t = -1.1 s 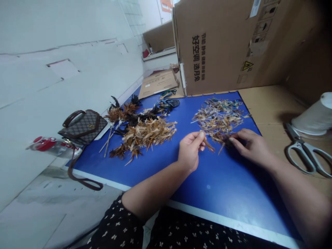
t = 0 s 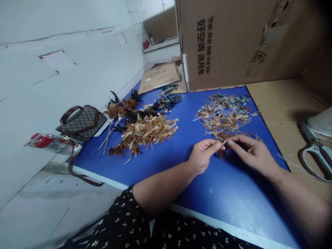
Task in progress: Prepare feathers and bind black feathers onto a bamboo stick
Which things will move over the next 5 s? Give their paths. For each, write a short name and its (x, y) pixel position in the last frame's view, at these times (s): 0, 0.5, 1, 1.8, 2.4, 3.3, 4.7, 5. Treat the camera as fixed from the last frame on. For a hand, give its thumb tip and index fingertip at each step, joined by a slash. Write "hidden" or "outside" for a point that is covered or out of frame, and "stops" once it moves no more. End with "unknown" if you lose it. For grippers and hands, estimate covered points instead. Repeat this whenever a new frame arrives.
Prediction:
small bunch of brown feathers: (220, 149) (218, 152) (219, 154) (219, 156) (219, 157) (218, 155) (215, 145) (214, 147)
left hand: (223, 143)/(221, 146) (223, 143)/(220, 146) (224, 147)/(220, 149) (225, 148)/(221, 150) (227, 149)/(220, 151) (224, 144)/(222, 150) (214, 137)/(215, 139) (214, 137)/(215, 141)
right hand: (227, 143)/(224, 145) (226, 147)/(224, 151) (225, 148)/(223, 150) (226, 149)/(219, 145) (226, 151)/(218, 147) (237, 114)/(239, 114) (221, 143)/(222, 144) (220, 144)/(222, 147)

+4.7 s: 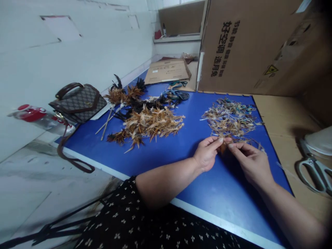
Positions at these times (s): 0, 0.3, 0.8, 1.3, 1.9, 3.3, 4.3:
small bunch of brown feathers: (223, 146) (222, 148) (230, 151) (224, 157) (223, 156) (225, 162) (226, 164)
left hand: (226, 138)/(224, 141) (226, 138)/(224, 142) (236, 148)/(231, 150) (234, 149)/(227, 151) (233, 147)/(226, 150) (239, 154)/(231, 156) (243, 158)/(233, 159)
right hand: (229, 145)/(229, 146) (229, 146)/(229, 149) (237, 145)/(236, 148) (232, 147)/(231, 150) (231, 152)/(227, 144) (233, 145)/(230, 141) (235, 141)/(231, 139)

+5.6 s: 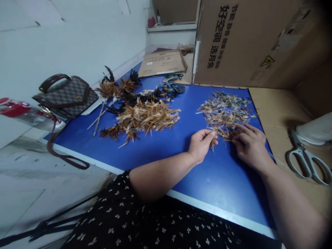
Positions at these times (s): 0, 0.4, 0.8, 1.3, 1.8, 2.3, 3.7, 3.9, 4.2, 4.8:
left hand: (219, 130)/(215, 135) (219, 130)/(215, 134) (220, 131)/(216, 136) (221, 131)/(221, 134) (227, 138)/(225, 140) (220, 131)/(221, 134) (215, 128)/(214, 132) (217, 129)/(215, 134) (218, 129)/(216, 134) (222, 133)/(221, 136)
right hand: (234, 139)/(232, 140) (232, 137)/(233, 135) (238, 134)/(237, 137) (233, 139)/(232, 145) (224, 143)/(224, 145) (241, 134)/(240, 128) (236, 140)/(230, 137) (230, 139)/(226, 133) (226, 136)/(222, 133) (233, 138)/(230, 129)

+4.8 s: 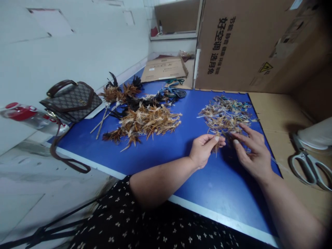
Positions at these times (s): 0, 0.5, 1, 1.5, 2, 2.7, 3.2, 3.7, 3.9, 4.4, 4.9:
small bunch of brown feathers: (216, 146) (221, 149) (221, 148) (222, 151) (222, 151) (212, 137) (219, 154) (223, 156) (222, 159) stops
left hand: (223, 137)/(222, 140) (229, 143)/(224, 147) (225, 140)/(223, 142) (227, 142)/(224, 143) (228, 143)/(227, 142) (212, 127)/(210, 128) (230, 145)/(225, 149) (233, 151)/(228, 154) (237, 155)/(230, 158) (235, 156)/(229, 158) (236, 154)/(230, 155)
right hand: (234, 142)/(231, 133) (227, 147)/(223, 138) (232, 143)/(227, 136) (224, 148)/(220, 147) (223, 148)/(222, 144) (215, 151)/(215, 150) (231, 145)/(226, 137) (230, 149)/(226, 147) (232, 148)/(230, 154) (235, 156)/(228, 149) (271, 157)/(268, 153)

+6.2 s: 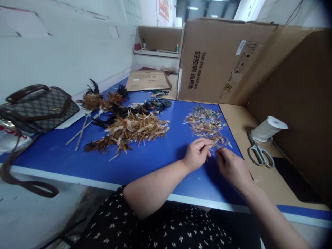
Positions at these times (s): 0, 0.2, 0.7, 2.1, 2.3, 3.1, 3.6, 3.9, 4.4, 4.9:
small bunch of brown feathers: (210, 147) (211, 154) (211, 154) (213, 153) (212, 152) (205, 145) (205, 144) (205, 144) (204, 144) (208, 146)
thin white binding strip: (228, 160) (232, 169) (235, 180) (237, 180) (230, 174) (218, 159) (220, 160) (223, 162) (219, 156) (231, 163)
left hand: (211, 145)/(214, 147) (213, 152)/(218, 154) (213, 152)/(217, 155) (212, 151)/(214, 156) (212, 150)/(214, 154) (209, 142)/(205, 148) (208, 142)/(205, 147) (209, 141)/(205, 148) (210, 140)/(205, 149) (213, 141)/(208, 148)
right hand: (217, 154)/(215, 154) (214, 157)/(212, 158) (266, 161)/(268, 166) unknown

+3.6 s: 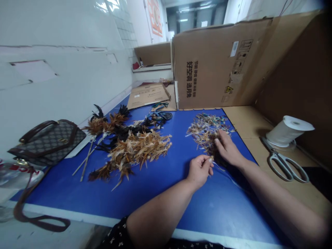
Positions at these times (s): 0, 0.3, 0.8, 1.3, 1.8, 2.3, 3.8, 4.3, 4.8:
small bunch of brown feathers: (211, 160) (211, 160) (211, 160) (215, 162) (214, 160) (214, 160) (214, 163) (129, 106) hidden
thin white binding strip: (232, 179) (236, 182) (229, 177) (243, 187) (245, 188) (243, 189) (242, 188) (169, 137) (162, 156)
pile of mixed feather scraps: (209, 133) (208, 137) (207, 138) (211, 135) (211, 135) (211, 135) (216, 155) (217, 152) (213, 150)
left hand: (215, 157)/(212, 163) (215, 157)/(212, 164) (216, 155)/(213, 165) (220, 156)/(216, 164) (219, 157)/(215, 164) (220, 158)/(215, 164) (220, 158)/(215, 165) (146, 110)/(142, 116) unknown
right hand: (215, 140)/(217, 129) (215, 131)/(218, 123) (211, 116)/(213, 112) unknown

